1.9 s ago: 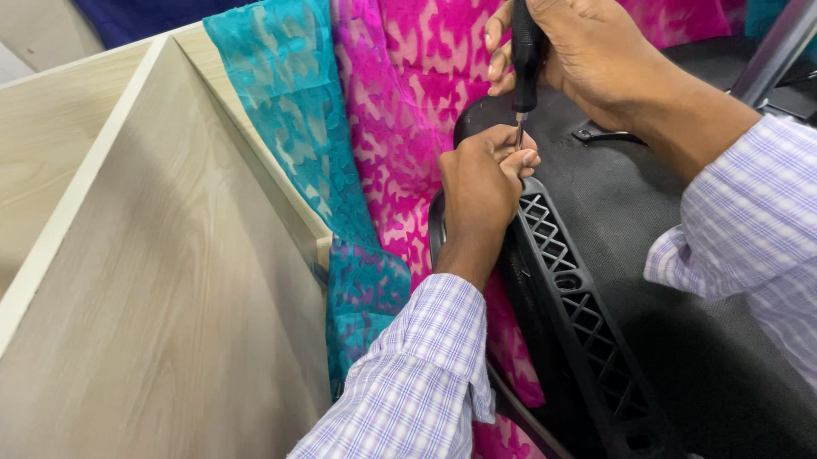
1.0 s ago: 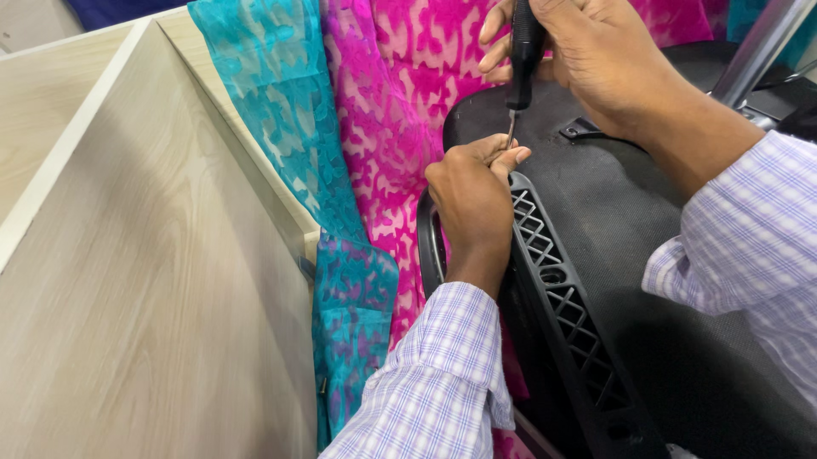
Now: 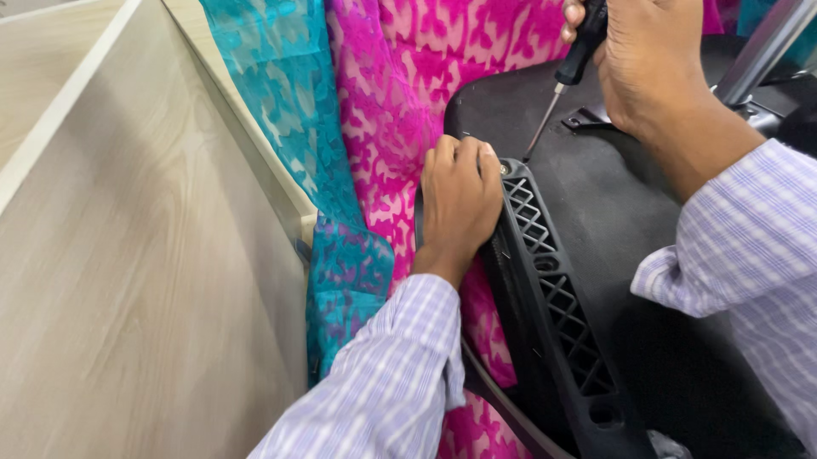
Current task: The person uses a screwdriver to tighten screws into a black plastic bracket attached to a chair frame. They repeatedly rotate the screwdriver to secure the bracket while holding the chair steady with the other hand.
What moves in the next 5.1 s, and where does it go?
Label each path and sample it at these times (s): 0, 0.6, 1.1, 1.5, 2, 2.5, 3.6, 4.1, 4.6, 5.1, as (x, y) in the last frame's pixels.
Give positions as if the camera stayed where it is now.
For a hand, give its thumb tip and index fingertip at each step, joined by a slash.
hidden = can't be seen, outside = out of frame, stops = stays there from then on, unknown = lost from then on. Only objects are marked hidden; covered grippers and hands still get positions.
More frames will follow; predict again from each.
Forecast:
black-handled screwdriver: (574, 64) (636, 244) (618, 263) (606, 223) (591, 217) (575, 197) (544, 56) (535, 45) (524, 42) (533, 47)
black plastic armrest bracket: (545, 264) (545, 296) (472, 313) (592, 371) (591, 327) (563, 293) (558, 254) (573, 232) stops
small silver screw: (504, 168) (496, 178) (490, 183) (506, 200) (501, 188) (495, 166) (501, 158) stops
left hand: (486, 148)/(480, 151) (600, 281)/(470, 230) (505, 311)/(480, 302) (622, 281)/(553, 281) (495, 189)/(514, 223) (480, 157)/(479, 173) (463, 164)/(434, 175) (513, 129)/(512, 112) (509, 119)/(508, 107) (513, 123)/(512, 113)
right hand: outside (553, 197)/(559, 185) (535, 226)/(544, 203) (551, 204)/(556, 184) (510, 211)/(532, 180) (496, 198)/(523, 164) outside outside outside outside

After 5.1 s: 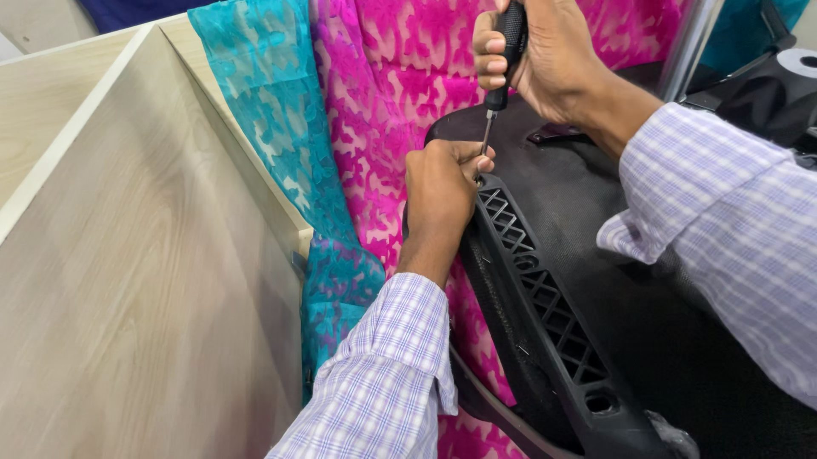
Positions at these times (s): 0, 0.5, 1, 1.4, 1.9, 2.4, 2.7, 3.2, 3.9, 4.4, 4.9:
small silver screw: (479, 181) (474, 178) (486, 183) (484, 188) (485, 189) (491, 189) stops
left hand: (486, 156)/(484, 147) (477, 147)/(482, 134) (487, 161)/(488, 154) (491, 162)/(491, 153) (490, 164)/(495, 158) (492, 164)/(497, 159) (496, 165)/(500, 158) (493, 161)/(498, 157) (505, 149)/(512, 154) (500, 148)/(511, 150) (497, 152)/(509, 158)
right hand: outside/(504, 11) outside/(483, 10) outside/(499, 14) outside/(521, 24) outside/(519, 19) outside/(518, 36) (486, 4)/(536, 30) outside/(502, 22) outside/(506, 19) outside/(509, 4) outside/(505, 19)

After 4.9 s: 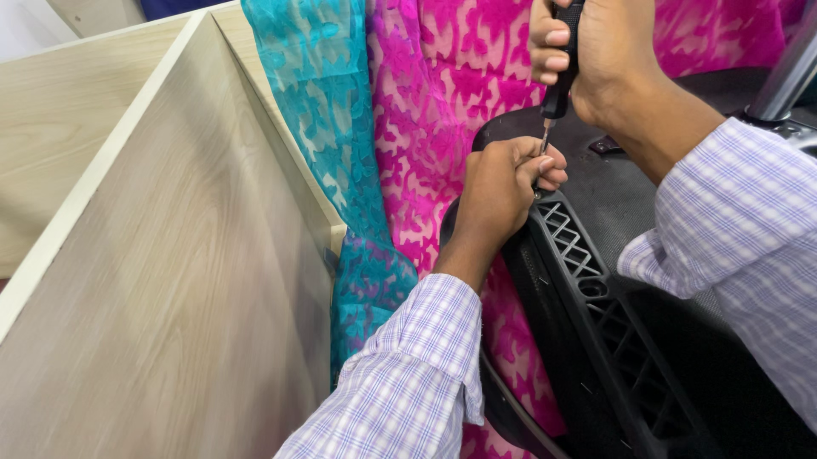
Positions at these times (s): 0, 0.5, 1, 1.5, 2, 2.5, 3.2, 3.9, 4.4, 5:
black-handled screwdriver: (557, 98) (553, 98) (554, 99) (551, 94) (553, 97) (534, 100) (531, 91) (526, 99) (533, 99) (561, 99)
left hand: (544, 156)/(557, 163) (545, 154)/(557, 162) (543, 153)/(557, 160) (546, 152)/(559, 162) (540, 154)/(555, 162) (536, 156)/(552, 148) (541, 156)/(536, 148) (532, 157)/(541, 148) (536, 156)/(550, 146) (547, 158)/(558, 151)
right hand: outside/(567, 16) outside/(569, 25) outside/(569, 32) outside/(592, 22) outside/(548, 11) outside/(532, 48) outside/(504, 9) (509, 8)/(503, 19) outside/(508, 18) outside/(568, 27)

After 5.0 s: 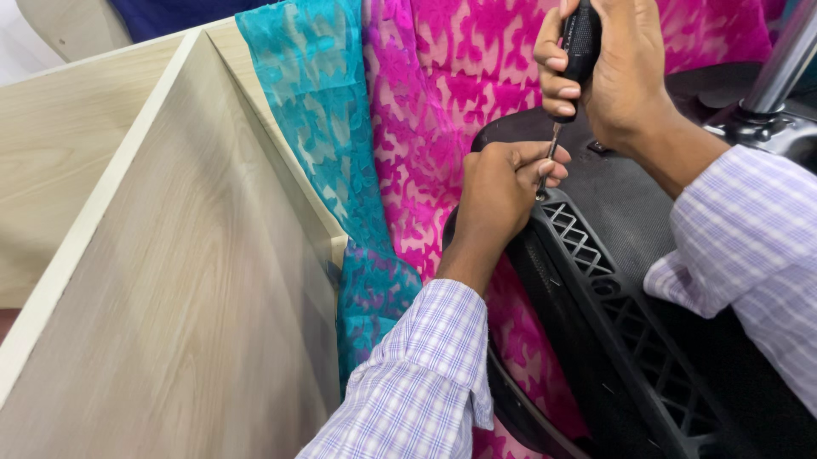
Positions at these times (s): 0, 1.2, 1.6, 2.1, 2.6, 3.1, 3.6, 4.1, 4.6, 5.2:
black-handled screwdriver: (566, 103) (573, 99) (573, 103) (571, 111) (576, 101) (568, 107) (567, 113) (561, 106) (553, 104) (548, 107)
small silver screw: (540, 196) (541, 194) (540, 193) (539, 201) (546, 194) (525, 190) (529, 192) (533, 195) stops
left hand: (551, 161)/(563, 154) (546, 156)/(558, 143) (548, 154)/(562, 144) (546, 165)/(562, 155) (558, 171)/(558, 138) (547, 205)/(511, 169) (538, 184)/(537, 168) (538, 169)/(544, 158) (536, 166)/(548, 157) (537, 161)/(549, 155)
right hand: outside/(571, 30) outside/(592, 37) outside/(593, 33) outside/(590, 33) outside/(585, 40) outside/(588, 44) outside/(584, 45) outside/(573, 42) outside/(551, 20) outside/(552, 27)

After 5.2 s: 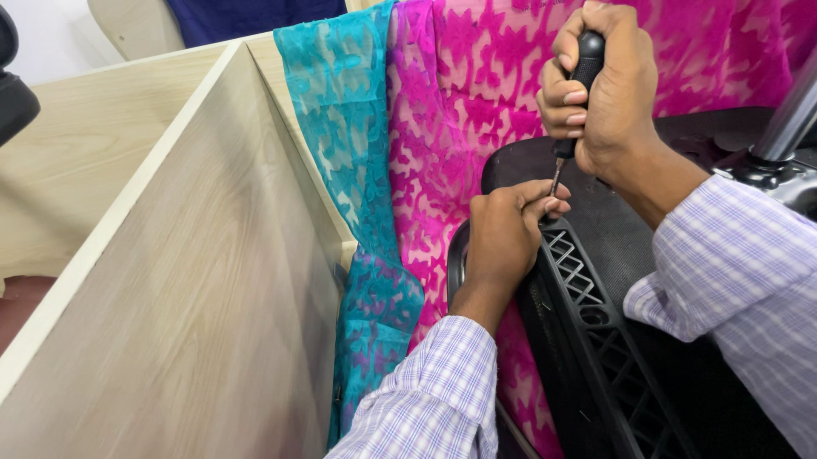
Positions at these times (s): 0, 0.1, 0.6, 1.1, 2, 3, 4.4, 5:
black-handled screwdriver: (567, 140) (569, 140) (570, 140) (562, 157) (563, 149) (568, 142) (557, 144) (562, 138)
small silver screw: (549, 221) (549, 220) (544, 223) (548, 232) (542, 237) (544, 230) (542, 226) (553, 222)
left hand: (552, 191)/(564, 186) (553, 193)/(563, 188) (550, 193)/(563, 187) (556, 202)/(569, 185) (556, 195)/(576, 198) (553, 192)/(572, 196) (554, 193)/(575, 188) (550, 182)/(565, 184)
right hand: (602, 4)/(576, 67) (595, 12)/(582, 78) (610, 12)/(587, 72) (567, 48)/(565, 104) (570, 107)/(552, 62) (571, 103)/(549, 61) (575, 113)/(547, 75) (542, 62)/(533, 51)

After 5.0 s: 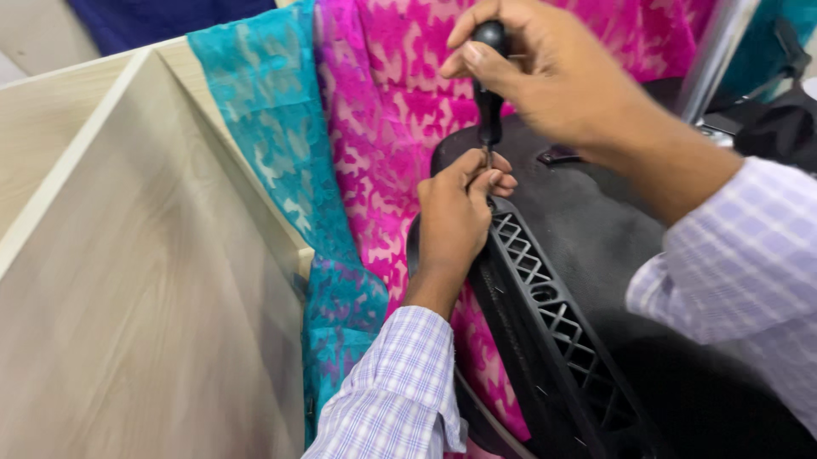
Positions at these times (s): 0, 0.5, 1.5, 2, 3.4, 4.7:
black-handled screwdriver: (490, 125) (493, 121) (496, 123) (492, 123) (499, 128) (509, 127)
left hand: (491, 169)/(504, 169) (492, 171)/(507, 171) (495, 172)/(510, 173) (493, 173)/(509, 175) (494, 180)/(512, 183) (494, 179)/(510, 176)
right hand: (459, 52)/(450, 41) (509, 2)/(479, 37) (488, 2)/(531, 51) outside/(472, 41) (493, 30)/(471, 53) (529, 110)/(507, 84)

